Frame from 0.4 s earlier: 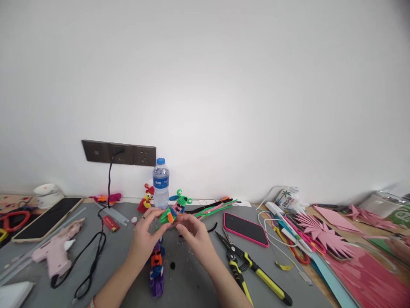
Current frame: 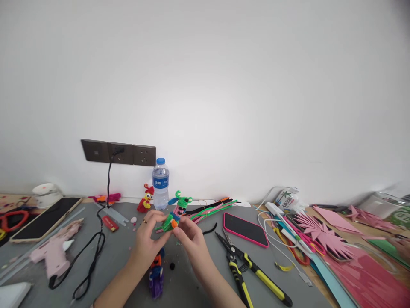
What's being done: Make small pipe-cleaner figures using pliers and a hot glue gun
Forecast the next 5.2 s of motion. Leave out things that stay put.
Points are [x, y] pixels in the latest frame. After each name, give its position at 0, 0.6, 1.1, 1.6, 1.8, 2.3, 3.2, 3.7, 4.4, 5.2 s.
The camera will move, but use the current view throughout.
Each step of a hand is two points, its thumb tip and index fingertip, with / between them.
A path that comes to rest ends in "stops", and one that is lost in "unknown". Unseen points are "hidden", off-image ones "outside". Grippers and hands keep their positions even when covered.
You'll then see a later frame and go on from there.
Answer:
green pipe-cleaner figure: [176, 213] [190, 212] [182, 217] stops
left hand: [169, 225]/[167, 223] [162, 216]/[162, 219] [161, 215]/[161, 218] [160, 216]/[160, 216] [161, 216]/[160, 219] [159, 216]/[159, 220] [161, 216]/[162, 220] [160, 217]/[161, 222] [160, 217]/[161, 221] [160, 215]/[162, 216]
right hand: [175, 228]/[173, 224] [189, 218]/[190, 214] [189, 222]/[187, 217] stops

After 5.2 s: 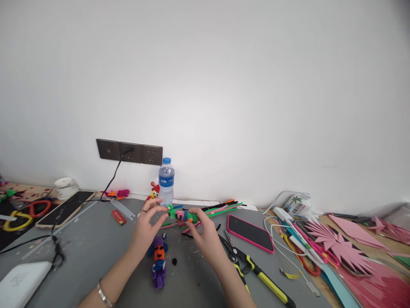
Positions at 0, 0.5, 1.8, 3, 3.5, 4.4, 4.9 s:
green pipe-cleaner figure: [182, 215] [183, 216] [184, 217] [189, 221] [200, 246] [205, 232] [198, 233]
left hand: [164, 212]/[166, 213] [166, 214]/[167, 217] [167, 215]/[168, 219] [162, 211]/[164, 215] [163, 235]/[142, 248] [167, 259]/[145, 257] [163, 260]/[147, 263]
right hand: [190, 221]/[187, 216] [191, 220]/[188, 215] [191, 221]/[188, 216] [195, 223]/[193, 221] [210, 246]/[209, 244] [213, 229]/[213, 227] [177, 257]/[176, 257]

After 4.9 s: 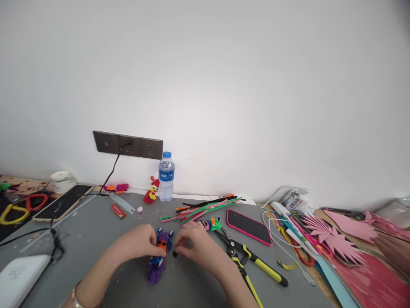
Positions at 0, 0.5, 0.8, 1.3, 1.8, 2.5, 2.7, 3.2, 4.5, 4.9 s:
purple pipe-cleaner figure: [160, 253] [160, 253] [165, 243] [177, 229] [178, 230] [178, 230] [178, 230] [178, 230] [178, 230] [179, 223]
small black pipe-cleaner coil: [175, 254] [175, 250] [186, 223] [193, 214] hidden hidden hidden hidden hidden hidden
left hand: [164, 253]/[148, 256] [163, 253]/[149, 254] [167, 246]/[153, 244] [174, 232]/[173, 230] [176, 236]/[174, 234] [177, 236]/[173, 235] [178, 237]/[174, 236] [179, 236]/[174, 235] [178, 235]/[173, 234] [176, 227]/[177, 225]
right hand: [177, 250]/[176, 250] [179, 248]/[177, 250] [187, 224]/[188, 227] [194, 211]/[196, 217] [189, 217]/[188, 222] [189, 219]/[189, 223] [190, 220]/[189, 224] [193, 215]/[193, 219] [194, 216]/[194, 220] [197, 212]/[195, 216]

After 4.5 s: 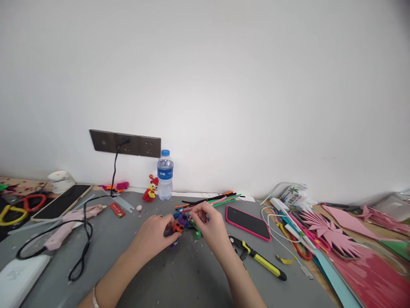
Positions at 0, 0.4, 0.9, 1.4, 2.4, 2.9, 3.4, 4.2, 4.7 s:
purple pipe-cleaner figure: [177, 228] [178, 221] [177, 219] [177, 219] [178, 221] [178, 221] [178, 221] [170, 211] [173, 214]
left hand: [177, 232]/[173, 231] [175, 225]/[176, 222] [174, 221]/[178, 219] [175, 223]/[177, 219] [181, 227]/[179, 219] [181, 227]/[179, 220] [180, 225]/[178, 219] [173, 214]/[172, 213] [176, 217]/[176, 216]
right hand: [193, 213]/[193, 217] [196, 209]/[194, 213] [192, 212]/[191, 215] [194, 214]/[193, 219] [196, 214]/[195, 219] [196, 214]/[195, 219] [196, 215]/[195, 219] [209, 201]/[209, 206] [195, 210]/[195, 214]

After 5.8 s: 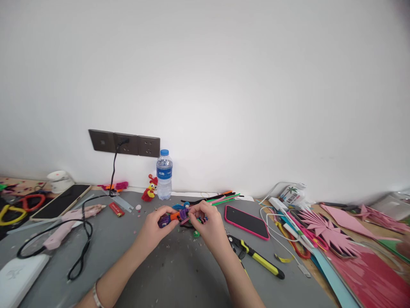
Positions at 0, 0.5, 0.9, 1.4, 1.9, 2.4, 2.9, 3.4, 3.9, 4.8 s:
right hand: [193, 213]/[191, 218] [193, 213]/[191, 218] [193, 213]/[192, 218] [193, 214]/[192, 218] [193, 214]/[191, 218] [193, 214]/[191, 218] [193, 214]/[192, 218] [194, 212]/[194, 217] [194, 209]/[187, 213] [220, 195]/[217, 201]

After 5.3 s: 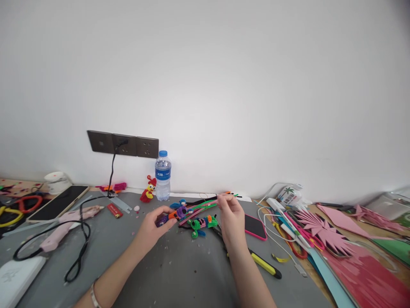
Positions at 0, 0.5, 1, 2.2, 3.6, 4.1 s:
green pipe-cleaner figure: [202, 223] [202, 223] [202, 223] [202, 223] [200, 213] [188, 218]
left hand: [176, 218]/[175, 216] [175, 219]/[175, 216] [175, 219]/[175, 216] [176, 219]/[175, 216] [172, 210]/[173, 206] [172, 209]/[179, 209]
right hand: [220, 196]/[222, 202] [189, 211]/[190, 214] [189, 212]/[188, 215] [189, 212]/[188, 216] [199, 207]/[203, 202] [188, 209]/[197, 206]

